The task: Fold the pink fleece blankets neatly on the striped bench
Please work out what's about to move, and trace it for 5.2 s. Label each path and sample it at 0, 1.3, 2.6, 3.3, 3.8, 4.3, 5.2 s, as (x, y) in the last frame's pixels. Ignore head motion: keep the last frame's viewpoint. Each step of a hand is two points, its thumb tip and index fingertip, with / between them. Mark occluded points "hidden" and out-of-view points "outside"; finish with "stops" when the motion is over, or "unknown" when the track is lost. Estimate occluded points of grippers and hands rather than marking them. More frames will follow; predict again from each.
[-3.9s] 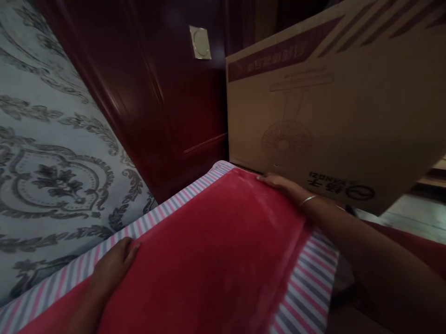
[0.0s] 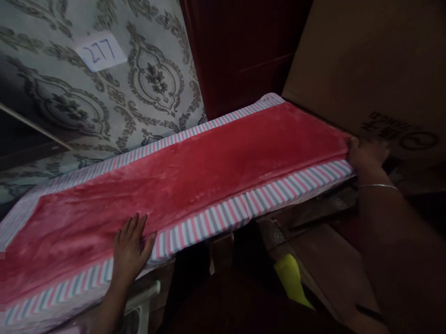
pinkish-red fleece blanket: (185, 179) (184, 187) (178, 192) (173, 187) (168, 190) (152, 196) (156, 188)
left hand: (151, 232)/(146, 216) (143, 246)/(144, 230) (23, 307)/(37, 287) unknown
right hand: (352, 139)/(357, 143) (254, 183)/(247, 172) (222, 205)/(221, 206) (220, 199)/(216, 195) (210, 205)/(204, 189) (236, 191)/(230, 185) (248, 188)/(243, 185)

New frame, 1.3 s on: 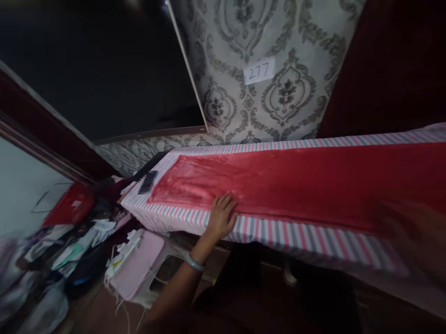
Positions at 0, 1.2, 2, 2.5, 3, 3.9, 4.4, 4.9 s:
pinkish-red fleece blanket: (286, 184) (282, 185) (270, 179) (265, 180) (256, 178) (261, 173) (258, 172) (261, 169)
left hand: (234, 211)/(236, 201) (165, 203)/(171, 197) unknown
right hand: (389, 222)/(377, 203) (325, 222)/(320, 221) (325, 214)/(317, 208) (305, 213)/(303, 196) (352, 217)/(343, 206) (377, 223)/(366, 216) (427, 222)/(407, 214) outside

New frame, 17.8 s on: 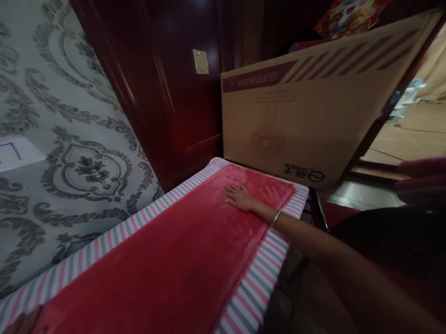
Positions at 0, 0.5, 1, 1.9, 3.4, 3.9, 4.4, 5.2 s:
right hand: (223, 202)/(221, 193) (252, 184)/(251, 176) (223, 209)/(219, 197) (261, 195)/(262, 185) (228, 232)/(224, 215) (265, 194)/(264, 185) (267, 195)/(269, 189) (190, 333)/(177, 307)

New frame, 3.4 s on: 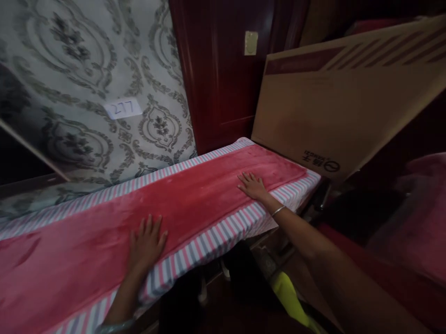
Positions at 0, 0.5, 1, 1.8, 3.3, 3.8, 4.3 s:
pinkish-red fleece blanket: (159, 212) (159, 212) (159, 212) (159, 212) (159, 212) (159, 212) (183, 211)
left hand: (162, 232)/(159, 219) (155, 240)/(159, 232) (163, 233)/(161, 219) (178, 240)/(172, 225) outside outside outside
right hand: (238, 186)/(238, 177) (275, 170)/(278, 164) (277, 170)/(281, 168) (203, 222)/(198, 211) unknown

